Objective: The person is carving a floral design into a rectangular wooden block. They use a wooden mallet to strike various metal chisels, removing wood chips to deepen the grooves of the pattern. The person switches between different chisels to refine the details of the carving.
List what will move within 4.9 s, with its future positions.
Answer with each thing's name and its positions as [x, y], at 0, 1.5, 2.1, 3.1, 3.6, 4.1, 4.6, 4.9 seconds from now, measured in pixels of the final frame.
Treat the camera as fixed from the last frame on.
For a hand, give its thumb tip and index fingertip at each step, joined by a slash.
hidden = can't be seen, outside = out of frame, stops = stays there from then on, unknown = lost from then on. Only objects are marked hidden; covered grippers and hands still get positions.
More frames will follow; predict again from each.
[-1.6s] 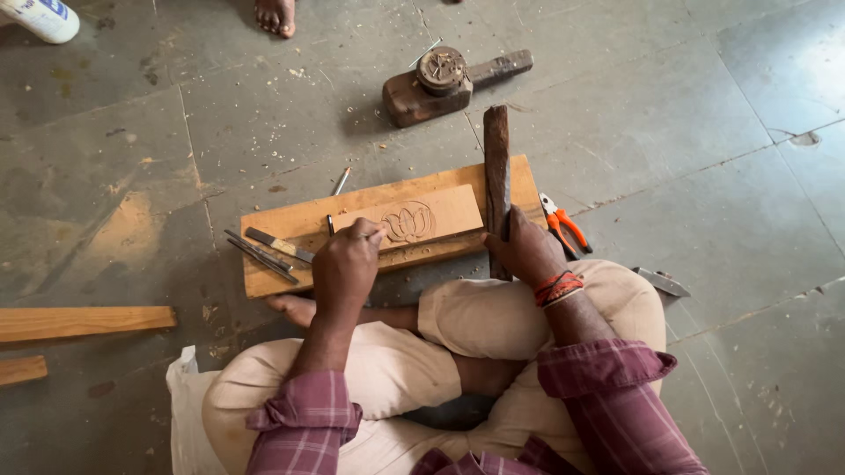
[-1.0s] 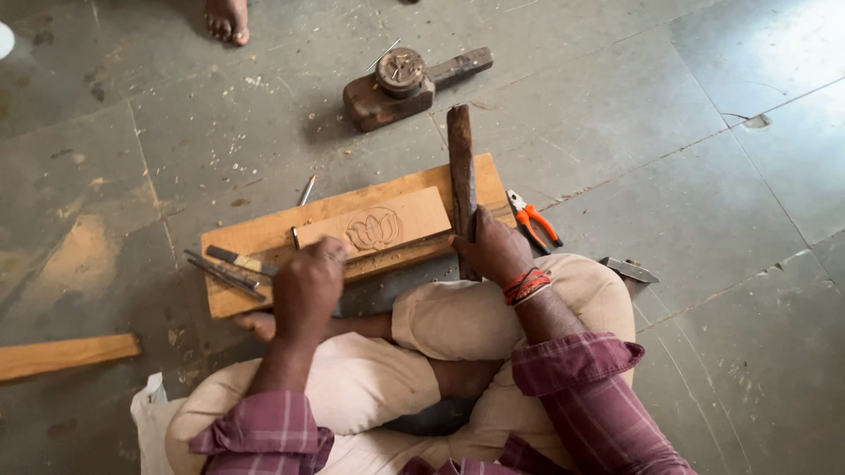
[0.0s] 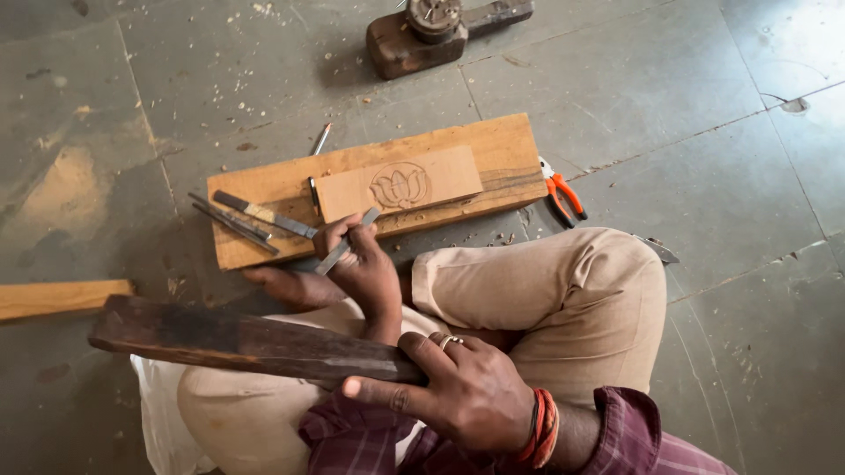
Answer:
dark wooden mallet stick: [271, 346] [304, 339] [414, 270] [574, 211] [540, 197] [352, 137] [322, 99] [341, 77]
flat steel chisel: [347, 241] [341, 244] [326, 230] [287, 197] stops
thin dark metal chisel: [235, 230] [235, 230] [235, 230] [260, 241] [327, 184] [349, 170] [359, 156] [364, 155]
left hand: [360, 227]/[358, 222] [355, 228]/[352, 222] [335, 213]/[310, 200] [264, 235]/[262, 251] [342, 186]/[331, 169] [370, 173]/[358, 166] [379, 160]/[376, 156] [382, 159]/[381, 156]
right hand: [416, 396]/[354, 381] [386, 401]/[357, 345] [471, 359]/[471, 297] [570, 246]/[568, 217] [529, 264]/[550, 210] [447, 239]/[436, 144] [375, 152]/[349, 80] [386, 124]/[368, 54]

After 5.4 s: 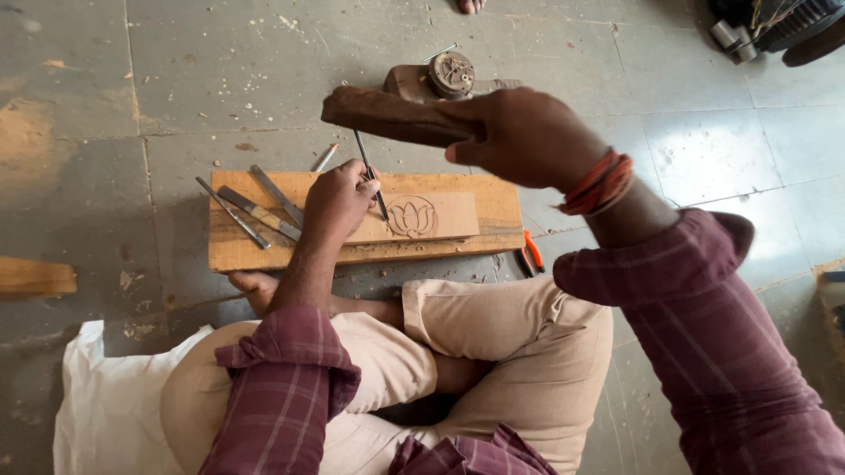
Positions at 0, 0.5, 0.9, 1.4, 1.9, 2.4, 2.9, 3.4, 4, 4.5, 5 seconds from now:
dark wooden mallet stick: [420, 121] [420, 73] [430, 70] [407, 87] [412, 123] [386, 112] [381, 105] [370, 105] [380, 156] [344, 151] [346, 160]
thin dark metal chisel: [370, 173] [365, 173] [366, 173] [373, 177] [364, 178] [358, 181] [358, 181] [351, 185] [347, 192] [345, 195] [341, 197]
left hand: [376, 180]/[375, 176] [370, 182]/[364, 176] [375, 182]/[369, 179] [381, 186]/[372, 183] [372, 181]/[369, 179] [366, 189]/[350, 179] [364, 188]/[351, 180] [357, 193]/[342, 182] [353, 198]/[335, 191] [347, 200]/[334, 198] [351, 204]/[332, 199]
right hand: [448, 154]/[438, 107] [461, 129]/[460, 71] [458, 119]/[462, 61] [447, 145]/[449, 88] [450, 162]/[440, 98] [444, 167]/[440, 102] [427, 170]/[422, 107] [424, 169]/[424, 98] [417, 196]/[400, 139] [396, 198]/[378, 144] [387, 201]/[365, 142]

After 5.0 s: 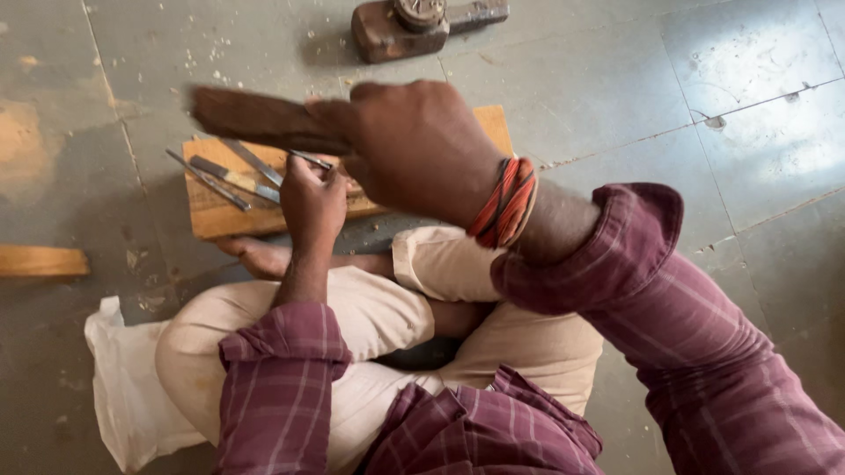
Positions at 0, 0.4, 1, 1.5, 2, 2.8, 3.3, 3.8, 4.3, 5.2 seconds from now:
dark wooden mallet stick: [297, 124] [262, 118] [272, 144] [528, 134] [527, 133] [530, 130] [496, 112] [516, 80] [488, 86] [500, 72]
thin dark metal chisel: [321, 164] [318, 163] [311, 161] [306, 160] [414, 127] [432, 131] [428, 133] [420, 133] [418, 135] [410, 139]
left hand: [339, 170]/[320, 166] [334, 171]/[317, 169] [329, 172]/[312, 170] [326, 166]/[310, 160] [419, 136]/[415, 124] [430, 145]/[422, 134] [422, 148]/[412, 139] [415, 155]/[404, 145] [417, 156]/[404, 148] [409, 162]/[396, 152]
right hand: [350, 163]/[314, 101] [341, 170]/[300, 107] [360, 196]/[326, 127] [550, 170]/[533, 168] [547, 171]/[529, 175] [528, 190]/[530, 171] [524, 192]/[535, 155] [532, 152]/[538, 113] [521, 144]/[527, 101] [527, 129]/[526, 96]

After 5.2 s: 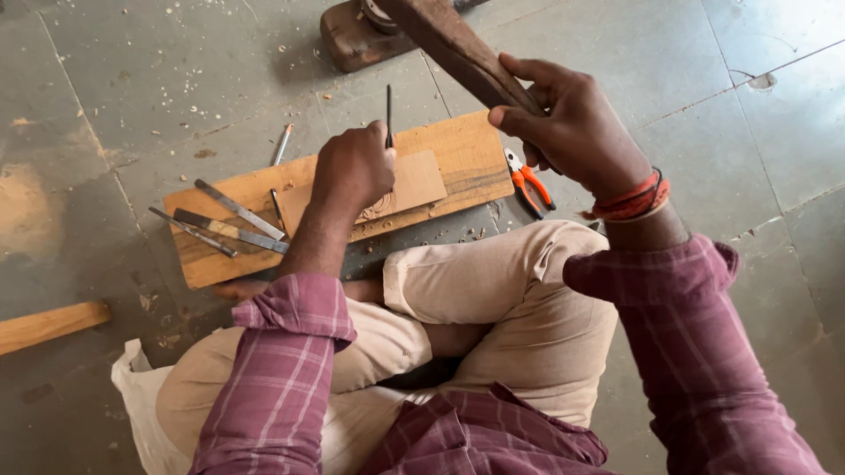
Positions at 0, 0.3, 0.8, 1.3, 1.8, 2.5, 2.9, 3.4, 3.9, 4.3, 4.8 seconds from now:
dark wooden mallet stick: [462, 55] [453, 57] [452, 94] [456, 99] [484, 102] [493, 111] [477, 150] [482, 161] [509, 134] [509, 137] [510, 158]
thin dark metal chisel: [389, 129] [388, 128] [393, 134] [402, 135] [405, 147] [415, 154] [420, 149] [415, 169] [414, 167] [418, 169] [419, 173]
left hand: [391, 157]/[377, 146] [391, 156]/[377, 150] [390, 159]/[380, 148] [392, 166]/[386, 152] [397, 169]/[393, 161] [402, 171]/[404, 165] [430, 147]/[427, 152] [432, 144]/[433, 140] [430, 147]/[431, 146] [434, 147]/[436, 149] [440, 153]/[442, 160]
right hand: [498, 125]/[503, 75] [493, 121]/[494, 72] [496, 131]/[488, 82] [502, 139]/[501, 86] [510, 166]/[520, 111] [506, 206]/[528, 139] [498, 241]/[519, 168] [515, 234]/[528, 174] [511, 218]/[538, 153] [511, 230]/[544, 164] [506, 242]/[538, 176]

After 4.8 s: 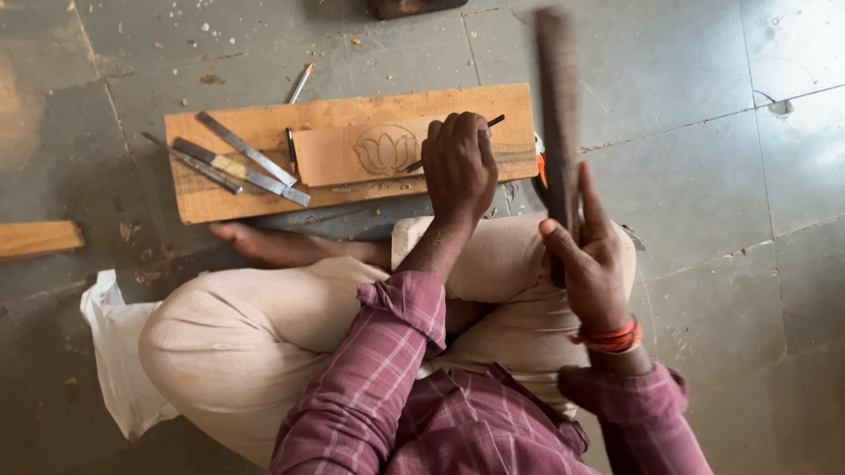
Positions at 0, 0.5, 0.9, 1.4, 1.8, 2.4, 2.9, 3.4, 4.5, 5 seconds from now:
dark wooden mallet stick: [560, 142] [531, 160] [557, 165] [532, 170] [536, 185] [551, 207] [564, 236] [571, 139] [521, 88] [522, 79]
thin dark metal chisel: [456, 142] [462, 150] [460, 152] [460, 162] [459, 165] [221, 137] [210, 171] [203, 173] [179, 157] [166, 142]
left hand: [481, 125]/[481, 133] [489, 126]/[488, 137] [487, 143]/[485, 150] [489, 147]/[486, 156] [485, 157]/[480, 165] [222, 106]/[228, 108] [200, 125]/[193, 124] [208, 142]/[212, 140] [205, 125]/[186, 144] [214, 118]/[213, 137]
right hand: [540, 227]/[581, 166] [517, 245]/[560, 181] [519, 249]/[571, 192] [504, 255]/[554, 200] [502, 264]/[555, 213] [531, 261]/[564, 213] [549, 286]/[572, 225] [544, 184]/[579, 131] [487, 160]/[546, 102] [486, 155]/[549, 96]

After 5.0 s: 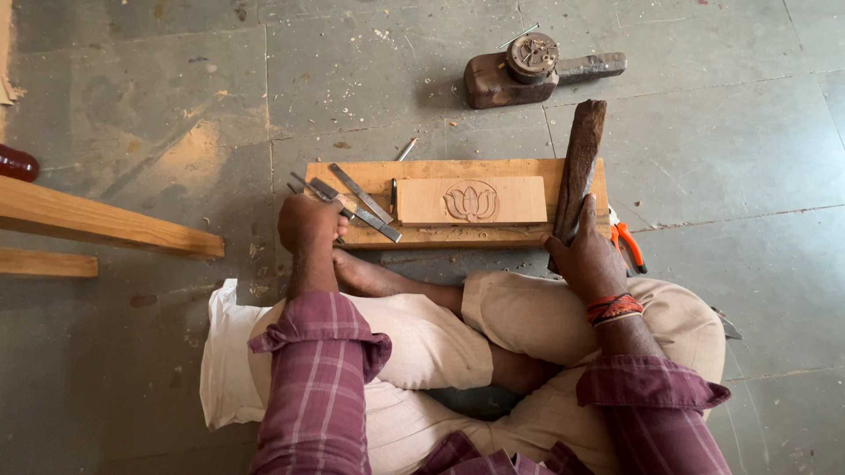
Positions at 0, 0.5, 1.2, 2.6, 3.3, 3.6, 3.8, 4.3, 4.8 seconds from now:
dark wooden mallet stick: [576, 182] [575, 186] [569, 182] [568, 181] [560, 151] [528, 165] [475, 204] [383, 261] [406, 249]
flat steel chisel: [360, 193] [360, 193] [359, 191] [417, 171] [415, 157] [436, 158] [438, 169] [479, 159] [475, 156]
left hand: [341, 203]/[338, 216] [354, 202]/[351, 219] [371, 205]/[350, 214] [413, 190]/[403, 185] [416, 190]/[411, 187] [436, 196]/[435, 194] [443, 201]/[435, 201] [462, 208]/[452, 212] [467, 203]/[457, 211]
right hand: [545, 241]/[601, 196] [546, 241]/[598, 198] [541, 241]/[594, 199] [546, 238]/[577, 225] [547, 201]/[556, 197] [520, 224]/[541, 194] [485, 275]/[512, 215] [464, 325]/[428, 276] [477, 311]/[444, 265]

